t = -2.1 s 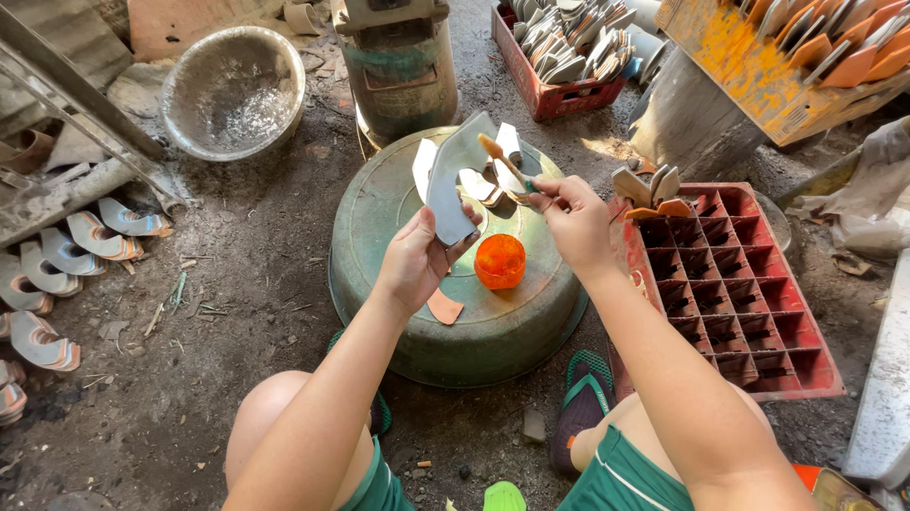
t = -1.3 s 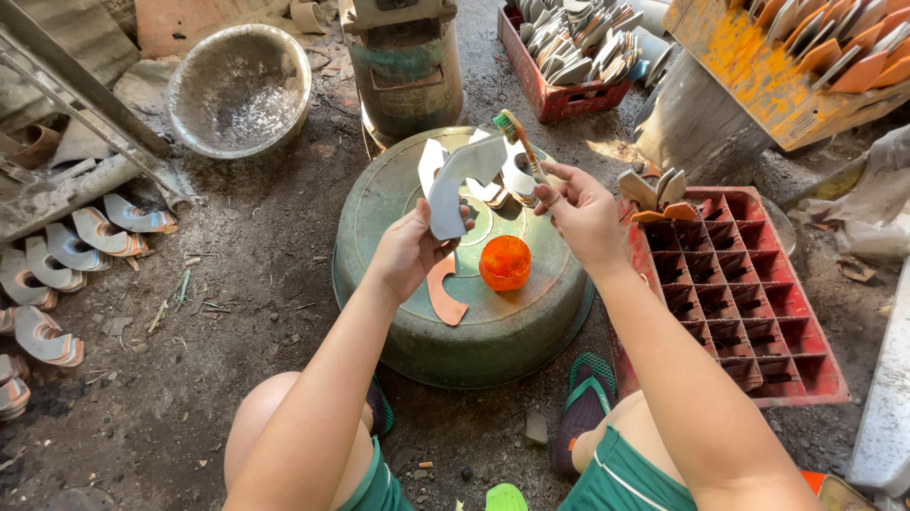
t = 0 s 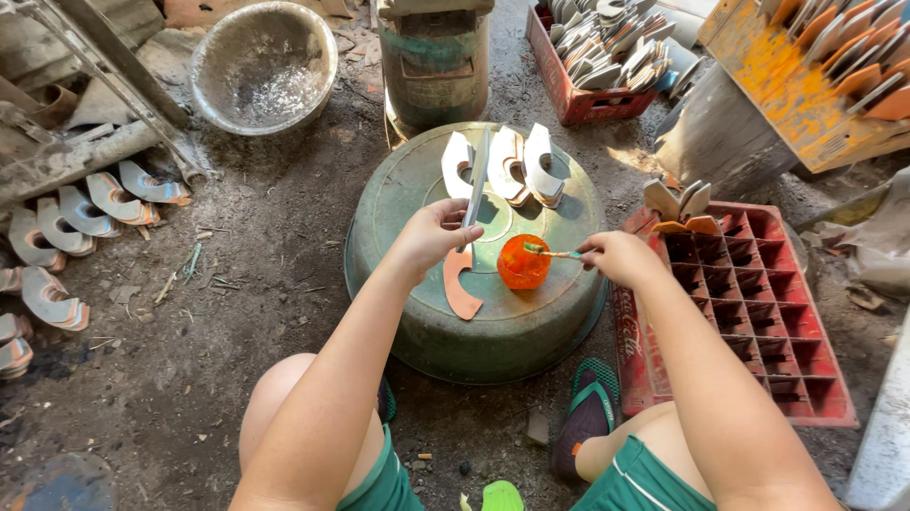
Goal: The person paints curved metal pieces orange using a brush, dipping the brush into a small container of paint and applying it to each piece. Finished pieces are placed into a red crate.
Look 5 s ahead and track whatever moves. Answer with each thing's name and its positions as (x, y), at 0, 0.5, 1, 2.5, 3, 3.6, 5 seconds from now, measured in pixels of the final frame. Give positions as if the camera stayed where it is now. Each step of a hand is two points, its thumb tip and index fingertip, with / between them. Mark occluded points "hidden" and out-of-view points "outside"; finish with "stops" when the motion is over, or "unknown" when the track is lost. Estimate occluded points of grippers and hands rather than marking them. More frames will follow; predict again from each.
gray curved metal piece: (476, 185) (521, 191) (530, 186) (505, 198) (500, 196) (481, 196) (469, 201)
green and white toothbrush: (560, 254) (545, 269) (545, 269) (545, 269) (542, 254) (579, 253) (557, 273)
left hand: (480, 231)/(473, 205) (526, 251)/(485, 194) (550, 251)/(511, 209) (482, 245)/(468, 198) (481, 245)/(461, 204) (473, 243)/(449, 226) (464, 249)/(440, 234)
right hand: (584, 258)/(578, 252) (550, 214)/(532, 216) (552, 220)/(530, 209) (548, 253)/(562, 246) (571, 245)/(569, 246) (614, 260)/(613, 260) (569, 299)/(560, 302)

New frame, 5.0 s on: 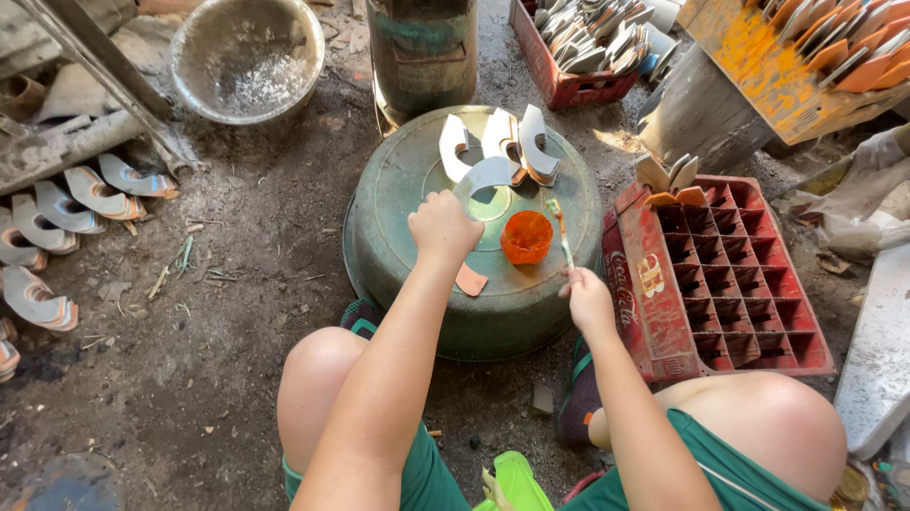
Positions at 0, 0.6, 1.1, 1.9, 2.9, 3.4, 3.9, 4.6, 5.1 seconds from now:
gray curved metal piece: (476, 176) (479, 174) (479, 179) (479, 178) (505, 188) stops
green and white toothbrush: (564, 241) (632, 154) (568, 245) (610, 209) (545, 221) (530, 227) (539, 221) (558, 227) (535, 233)
left hand: (473, 223)/(449, 209) (468, 222)/(447, 209) (466, 223)/(454, 213) (469, 222)/(454, 212) (489, 232)/(475, 213) stops
right hand: (571, 270)/(562, 274) (651, 214)/(650, 195) (587, 271)/(588, 264) (621, 243)/(626, 223) (557, 251)/(561, 235) (549, 254)/(552, 242) (550, 247)/(554, 235) (568, 253)/(573, 241) (547, 259)/(550, 244)

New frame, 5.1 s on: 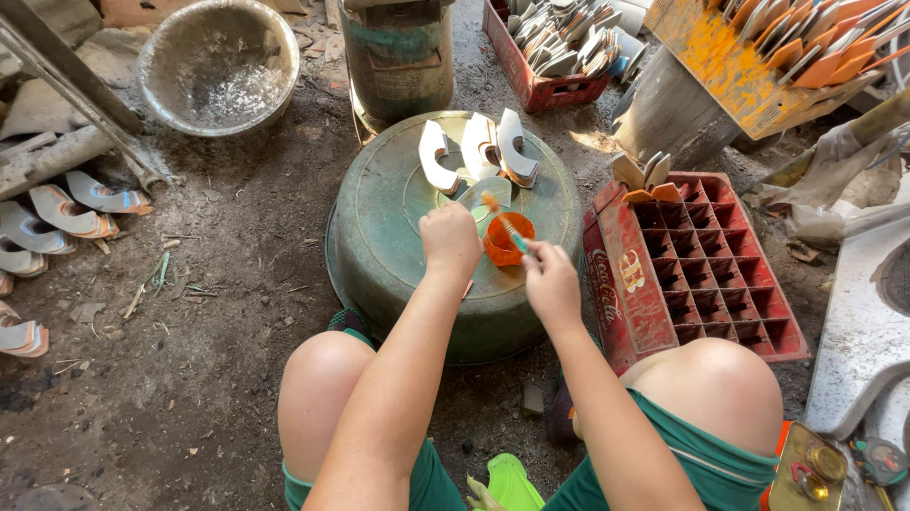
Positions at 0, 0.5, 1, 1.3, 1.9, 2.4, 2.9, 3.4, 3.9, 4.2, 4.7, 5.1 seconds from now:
gray curved metal piece: (479, 192) (487, 190) (488, 193) (487, 193) (481, 198) (491, 192) (461, 217) (482, 238) (494, 227) (477, 233) (487, 257) (488, 260)
green and white toothbrush: (513, 233) (491, 231) (536, 229) (527, 228) (515, 238) (508, 227) (581, 160) (568, 189) (557, 198) (545, 218) (532, 217) (535, 235)
left hand: (470, 234)/(454, 216) (466, 230)/(457, 213) (471, 235)/(459, 220) (473, 235)/(461, 218) (473, 242)/(453, 222) (477, 231)/(465, 213) (463, 210)/(467, 229) (497, 268)/(468, 254) (508, 267)/(472, 238) (495, 271)/(458, 253) (460, 257)/(508, 260) (459, 257)/(509, 266)
right hand: (527, 258)/(528, 244) (505, 256)/(502, 242) (547, 254)/(547, 242) (530, 259)/(533, 247) (523, 255)/(515, 244) (520, 256)/(520, 240) (603, 186)/(592, 174) (592, 205)/(583, 194) (588, 207)/(575, 195) (592, 215)/(569, 207) (555, 215)/(544, 207) (564, 227)/(548, 222)

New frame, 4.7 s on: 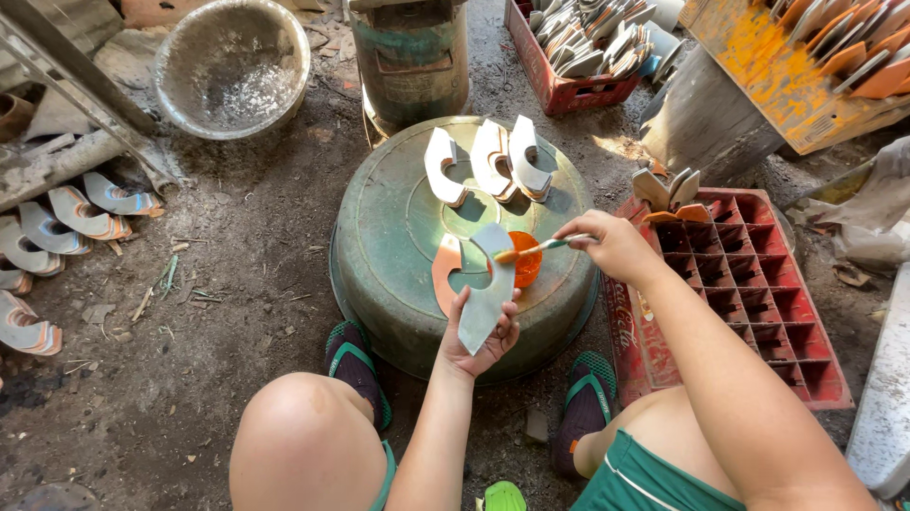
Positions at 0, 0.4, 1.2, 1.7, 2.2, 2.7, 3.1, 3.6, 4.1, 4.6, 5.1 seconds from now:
gray curved metal piece: (493, 288) (494, 291) (470, 282) (487, 282) (507, 284) (512, 288) (520, 294) (524, 297) (523, 297) (529, 299) (510, 294)
green and white toothbrush: (545, 246) (546, 265) (527, 230) (573, 250) (568, 260) (576, 238) (577, 239) (573, 247) (594, 239) (596, 225) (566, 256)
left hand: (463, 287)/(517, 292) (463, 287)/(518, 298) (438, 285)/(490, 282) (454, 282)/(508, 284) (474, 281)/(528, 291) (481, 283)/(531, 297) (491, 287)/(537, 306) (494, 289)/(541, 311) (490, 290)/(538, 309) (490, 292)/(534, 305) (475, 288)/(526, 307)
right hand: (570, 244)/(559, 235) (581, 258)/(562, 252) (569, 222)/(556, 225) (603, 254)/(592, 243) (600, 246)/(584, 241) (614, 236)/(594, 228) (611, 233)/(591, 225) (608, 235)/(588, 230) (634, 233)/(608, 226) (638, 226)/(609, 218) (603, 253)/(581, 247)

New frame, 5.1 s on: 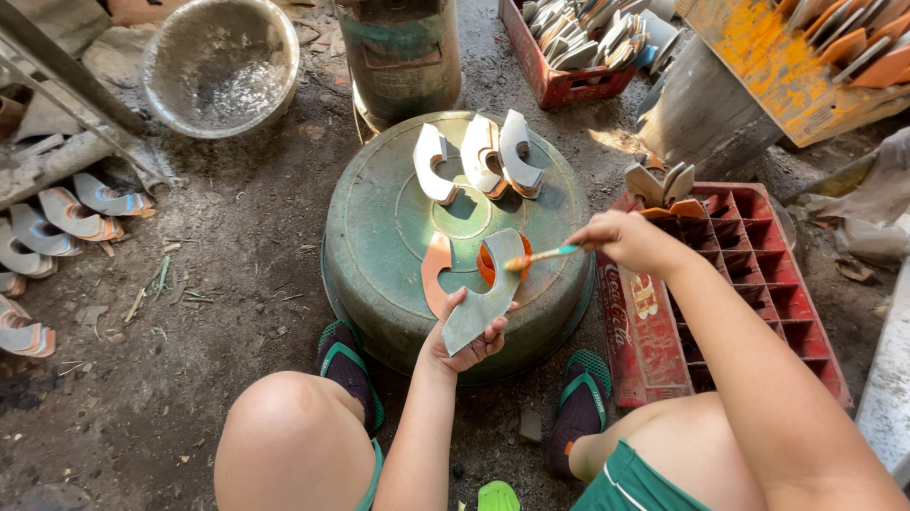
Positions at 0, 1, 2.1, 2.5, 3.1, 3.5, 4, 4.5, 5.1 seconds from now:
gray curved metal piece: (496, 292) (478, 285) (532, 162) (607, 164) (726, 216) (763, 191) hidden hidden hidden
green and white toothbrush: (550, 254) (529, 244) (520, 263) (545, 274) stops
left hand: (461, 287)/(513, 305) (448, 283)/(501, 286) (495, 222)/(484, 159) (550, 181)/(566, 140) (686, 199)/(769, 170) (735, 176)/(810, 150) (752, 182)/(819, 171) (767, 182)/(829, 183) (770, 185)/(830, 193)
right hand: (592, 250)/(570, 243) (572, 258)/(548, 243) (520, 246)/(527, 244) (658, 197)/(654, 190) (745, 217)/(753, 204) (777, 201)/(784, 190) (753, 197)/(774, 179) (758, 185)/(774, 178) (757, 190)/(771, 184)

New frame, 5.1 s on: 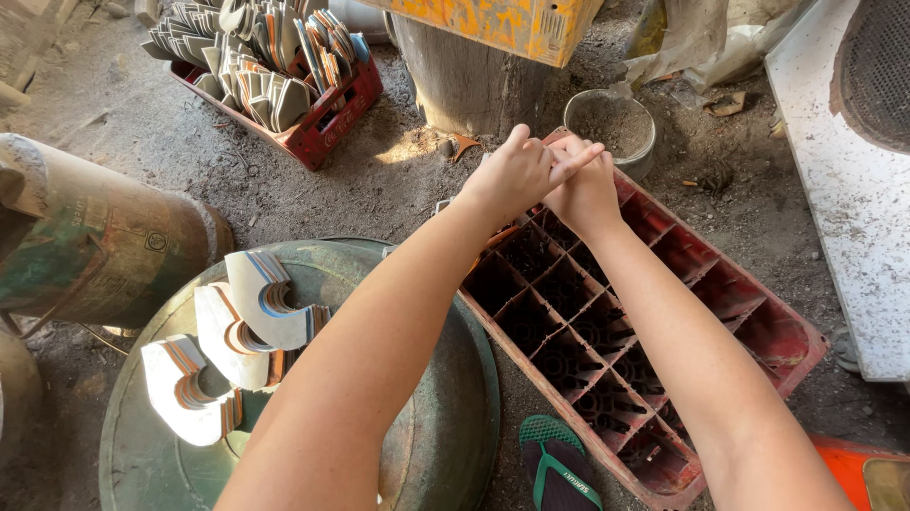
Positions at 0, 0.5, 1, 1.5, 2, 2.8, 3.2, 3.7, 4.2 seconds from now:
gray curved metal piece: hidden hidden (515, 174) (490, 169) (494, 173) (499, 178) (496, 173) (492, 171) (537, 204)
left hand: (539, 169)/(599, 149) (528, 172)/(595, 168) (487, 164)/(532, 110) (461, 154)/(463, 149) (476, 150)/(468, 137) (481, 142)/(476, 140) (478, 130)/(475, 143) (477, 119)/(472, 136) (393, 90)/(391, 93)
right hand: (533, 179)/(541, 164) (528, 178)/(540, 166) (517, 185)/(529, 177) (505, 196)/(524, 178) (505, 203)/(525, 182) (525, 197)/(533, 189) (531, 199)/(537, 187) (536, 204)/(542, 189) (602, 157)/(603, 145)

